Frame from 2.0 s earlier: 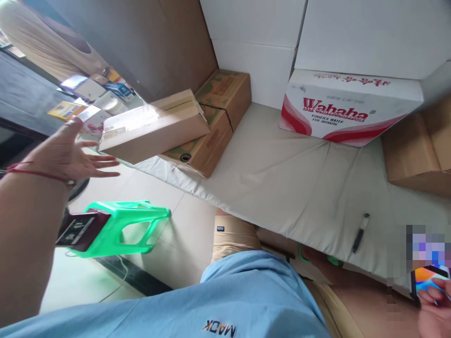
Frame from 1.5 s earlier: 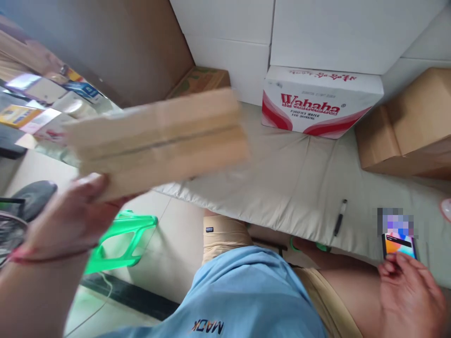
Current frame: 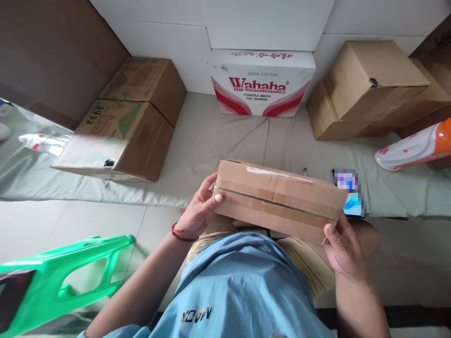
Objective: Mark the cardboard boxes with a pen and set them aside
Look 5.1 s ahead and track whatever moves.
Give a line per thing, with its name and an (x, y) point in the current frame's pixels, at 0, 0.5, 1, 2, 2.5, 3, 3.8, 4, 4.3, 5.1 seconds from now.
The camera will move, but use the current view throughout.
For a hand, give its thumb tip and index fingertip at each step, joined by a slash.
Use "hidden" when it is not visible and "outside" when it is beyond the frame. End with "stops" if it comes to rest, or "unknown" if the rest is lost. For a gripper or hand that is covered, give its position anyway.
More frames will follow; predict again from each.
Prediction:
long plain taped cardboard box: (279, 200) (296, 199) (290, 203) (274, 203) (256, 186) (266, 199) (262, 186) (265, 188) (271, 188) (274, 188)
pen: (305, 171) (305, 171) (305, 171) (305, 171) (305, 171) (305, 171) (305, 171) (305, 171) (305, 171) (330, 165)
left hand: (223, 195)/(224, 175) (249, 224)/(246, 175) (233, 209)/(237, 188) (215, 195)/(215, 177) (221, 192)/(203, 175) (226, 186)/(213, 174) (245, 180)/(246, 180) (243, 182)/(244, 181) (251, 189)/(250, 181) (292, 207)/(293, 180)
right hand: (326, 222)/(320, 196) (334, 220)/(333, 201) (317, 231)/(335, 199) (321, 224)/(307, 197) (303, 226)/(298, 201) (305, 230)/(301, 205) (267, 240)/(281, 220) (292, 230)/(303, 200) (300, 223)/(292, 201) (311, 163)/(321, 169)

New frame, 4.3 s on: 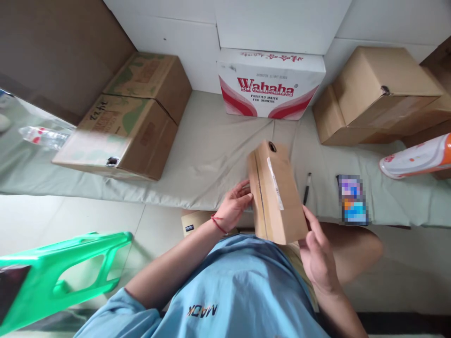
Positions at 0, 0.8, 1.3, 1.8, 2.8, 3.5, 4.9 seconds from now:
pen: (307, 189) (338, 173) (305, 138) (299, 137) (290, 132) (286, 128) (260, 109)
left hand: (256, 193)/(255, 184) (298, 214)/(299, 185) (294, 210)/(293, 174) stops
right hand: (306, 230)/(297, 206) (317, 169)/(327, 175) (286, 139)/(285, 145) (283, 144)/(282, 151) (283, 141)/(282, 148) (287, 139)/(285, 146) (283, 142)/(280, 150)

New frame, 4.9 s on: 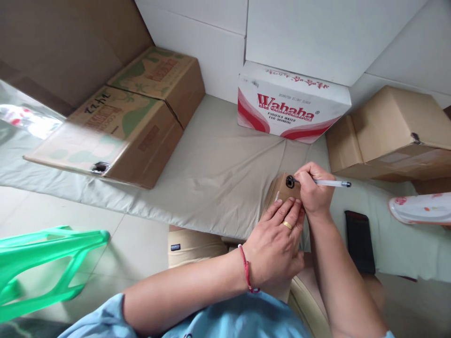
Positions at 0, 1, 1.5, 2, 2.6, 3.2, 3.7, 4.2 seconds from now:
long plain taped cardboard box: (283, 225) (286, 226) (288, 229) (288, 231) (277, 220) (280, 224) (254, 220) (259, 207)
pen: (324, 182) (339, 228) stops
smartphone: (360, 241) (360, 241) (359, 236) (350, 247) (318, 233) (323, 238) (360, 234) (364, 238)
left hand: (304, 252)/(306, 208) (300, 250)/(305, 211) (307, 243)/(306, 209) (278, 303)/(292, 282) (273, 285)/(286, 284) (278, 288)/(296, 286) (222, 238)/(225, 229) (252, 234)/(239, 218)
right hand: (300, 174)/(296, 181) (331, 211)/(328, 202) (343, 242)/(364, 246) (336, 248)/(347, 245) (284, 236)/(322, 219) (287, 239)/(325, 222) (342, 237)/(370, 235) (318, 267)/(302, 230)

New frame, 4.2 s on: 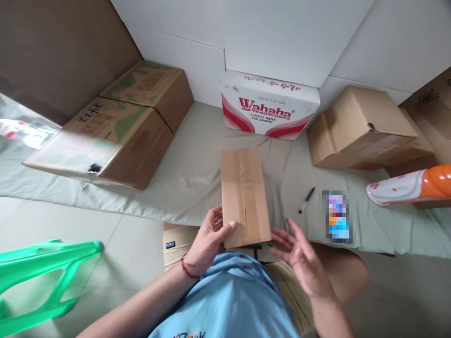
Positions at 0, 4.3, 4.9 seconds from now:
long plain taped cardboard box: (245, 197) (419, 118) (419, 118)
green-printed cardboard box marked 2422: (103, 141) (285, 224) (293, 209)
left hand: (237, 219)/(228, 209) (260, 302)/(270, 237) (241, 250)/(239, 227)

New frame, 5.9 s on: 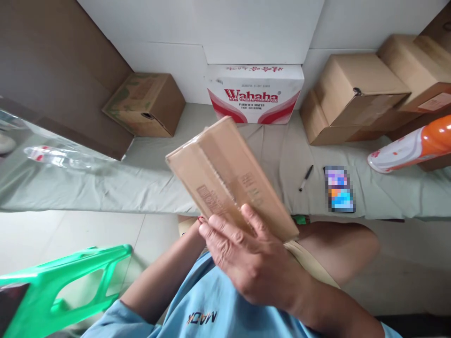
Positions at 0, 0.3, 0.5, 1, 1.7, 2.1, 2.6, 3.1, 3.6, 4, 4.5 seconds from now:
green-printed cardboard box marked 2422: (231, 183) (257, 167) (255, 176) (246, 184) (250, 163) stops
pen: (306, 177) (306, 177) (306, 177) (306, 177) (306, 177) (294, 166) (305, 169) (304, 171) (305, 186) (255, 170) (246, 165)
right hand: (219, 262)/(202, 243) (273, 199)/(268, 169) (289, 202)/(291, 158) (278, 230)/(306, 174) (309, 189)/(307, 187) (299, 182)/(303, 186) (318, 184)/(324, 193) (319, 193)/(328, 180) (345, 200)/(340, 218) (301, 195)/(302, 196) (282, 188)/(281, 193)

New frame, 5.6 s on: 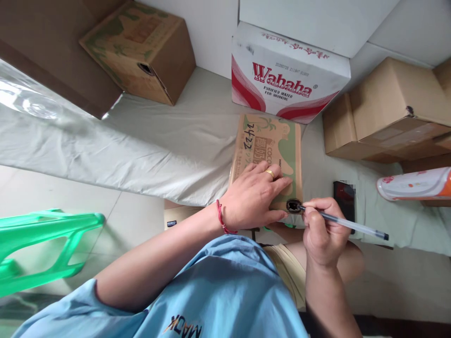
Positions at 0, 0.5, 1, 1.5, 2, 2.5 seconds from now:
pen: (344, 223) (335, 226) (345, 226) (346, 225) (346, 228) (345, 230)

